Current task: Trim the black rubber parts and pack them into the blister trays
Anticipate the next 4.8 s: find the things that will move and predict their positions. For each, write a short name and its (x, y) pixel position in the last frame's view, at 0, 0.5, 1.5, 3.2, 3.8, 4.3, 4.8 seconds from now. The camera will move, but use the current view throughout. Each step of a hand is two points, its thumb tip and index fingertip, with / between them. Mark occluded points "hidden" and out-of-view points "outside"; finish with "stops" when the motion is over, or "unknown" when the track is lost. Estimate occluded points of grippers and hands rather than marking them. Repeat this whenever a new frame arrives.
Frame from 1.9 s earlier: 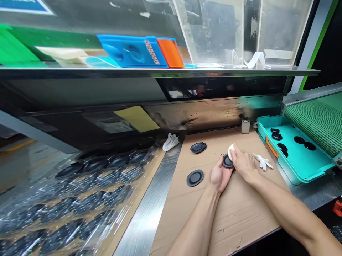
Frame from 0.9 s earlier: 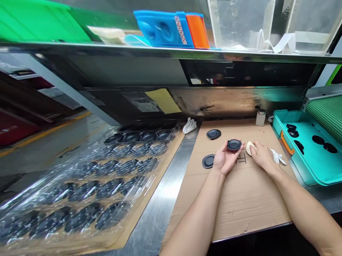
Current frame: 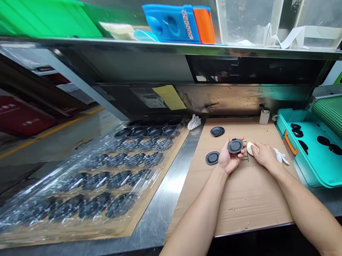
black round rubber part: (235, 146) (248, 149) (244, 167) hidden (253, 238) (251, 235) (251, 242)
left hand: (228, 137)/(242, 137) (253, 152)/(239, 133) (253, 171)/(246, 161) outside/(271, 251) (250, 222)/(254, 227) (261, 241)/(256, 225) (252, 226)/(253, 227)
right hand: (253, 146)/(253, 145) (253, 146)/(253, 147) (254, 147)/(254, 148) outside outside outside outside

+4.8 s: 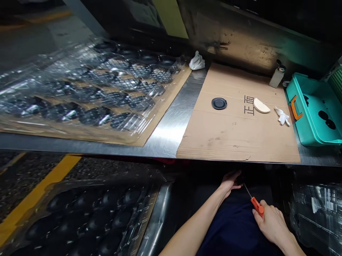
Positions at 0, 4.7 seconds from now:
orange-handled screwdriver: (257, 206) (323, 177)
right hand: (256, 209)/(259, 210) (257, 107)/(257, 105)

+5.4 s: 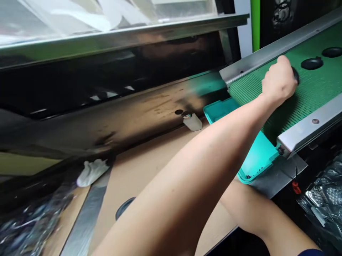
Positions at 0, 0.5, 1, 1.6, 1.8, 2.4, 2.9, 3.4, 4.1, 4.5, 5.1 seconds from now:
black round rubber part: (296, 75) (142, 183) (149, 181) (156, 180) (152, 181) (155, 180) (156, 182) (158, 181) (147, 184) (158, 190) (168, 191)
cream half-round sponge: (177, 168) (179, 168) (146, 192) (165, 167) (161, 176) (155, 187) (162, 181) (168, 176) (173, 168) stops
trimming knife wrapped in white cloth: (216, 162) (216, 162) (216, 162) (216, 162) (216, 162) (216, 162) (216, 162) (216, 162) (187, 156) (162, 179) (169, 176)
left hand: (295, 75)/(295, 72) (145, 176)/(146, 171) (145, 176)/(153, 172) (153, 174)/(162, 165) (154, 174)/(163, 166) (149, 173)/(159, 164) (153, 172)/(161, 168) (155, 172)/(163, 168) (138, 175)/(152, 168) (155, 176)/(167, 175) (166, 178)/(177, 184)

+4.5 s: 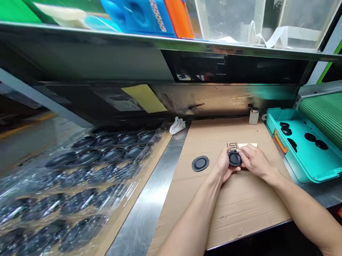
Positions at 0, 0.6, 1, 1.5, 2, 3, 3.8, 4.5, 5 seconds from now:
black round rubber part: (235, 159) (240, 163) (240, 162) (240, 161) (240, 163) (238, 163) (229, 154) (232, 153) (235, 157)
cream half-round sponge: (247, 146) (247, 146) (247, 146) (247, 146) (247, 146) (247, 146) (241, 148) stops
trimming knife wrapped in white cloth: (240, 151) (240, 152) (241, 152) (241, 152) (241, 153) (242, 154) (271, 156) (267, 162) (252, 155)
left hand: (232, 148)/(240, 150) (237, 153)/(244, 160) (238, 153)/(245, 160) (238, 152)/(245, 159) (238, 153)/(245, 162) (236, 152)/(244, 157) (225, 149)/(236, 148) (225, 143)/(237, 149) (230, 146)/(242, 153)
right hand: (240, 153)/(239, 154) (241, 155)/(244, 159) (242, 156)/(244, 159) (243, 155)/(245, 159) (242, 156)/(244, 160) (244, 155)/(246, 159) (244, 151)/(240, 144) (263, 148)/(268, 151) (250, 155)/(248, 155)

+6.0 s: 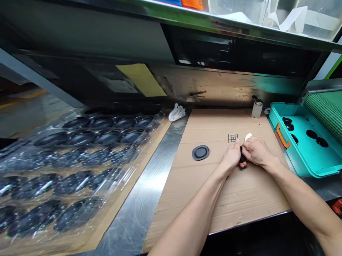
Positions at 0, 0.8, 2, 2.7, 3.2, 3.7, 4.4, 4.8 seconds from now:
black round rubber part: (242, 154) (233, 147) (237, 144) (233, 143) (237, 144) (236, 144) (231, 142) (226, 138)
cream half-round sponge: (249, 137) (248, 141) (254, 132) (249, 145) (255, 140) (251, 136) (259, 137) (258, 137)
left hand: (239, 139)/(247, 155) (227, 140)/(239, 143) (231, 138)/(238, 136) (230, 138)/(238, 136) (232, 138)/(239, 136) (231, 139)/(239, 134) (221, 138)/(232, 133) (218, 134)/(226, 131)
right hand: (243, 148)/(245, 153) (254, 142)/(258, 149) (246, 141)/(247, 137) (240, 145)/(235, 143) (245, 141)/(241, 136) (242, 141)/(242, 135) (254, 136)/(255, 132) (254, 140)/(255, 138)

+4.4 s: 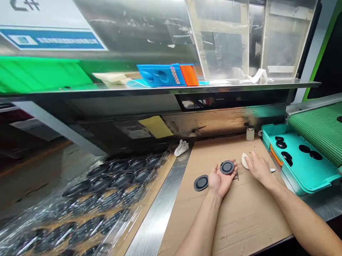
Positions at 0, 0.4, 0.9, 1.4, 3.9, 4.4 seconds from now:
black round rubber part: (227, 167) (222, 164) (220, 164) (228, 164) (215, 158) hidden
left hand: (219, 164)/(228, 159) (215, 162)/(222, 158) (214, 160)/(225, 158) (238, 168)/(217, 153) unknown
right hand: (248, 158)/(250, 154) (248, 161)/(250, 159) (248, 165)/(250, 161) stops

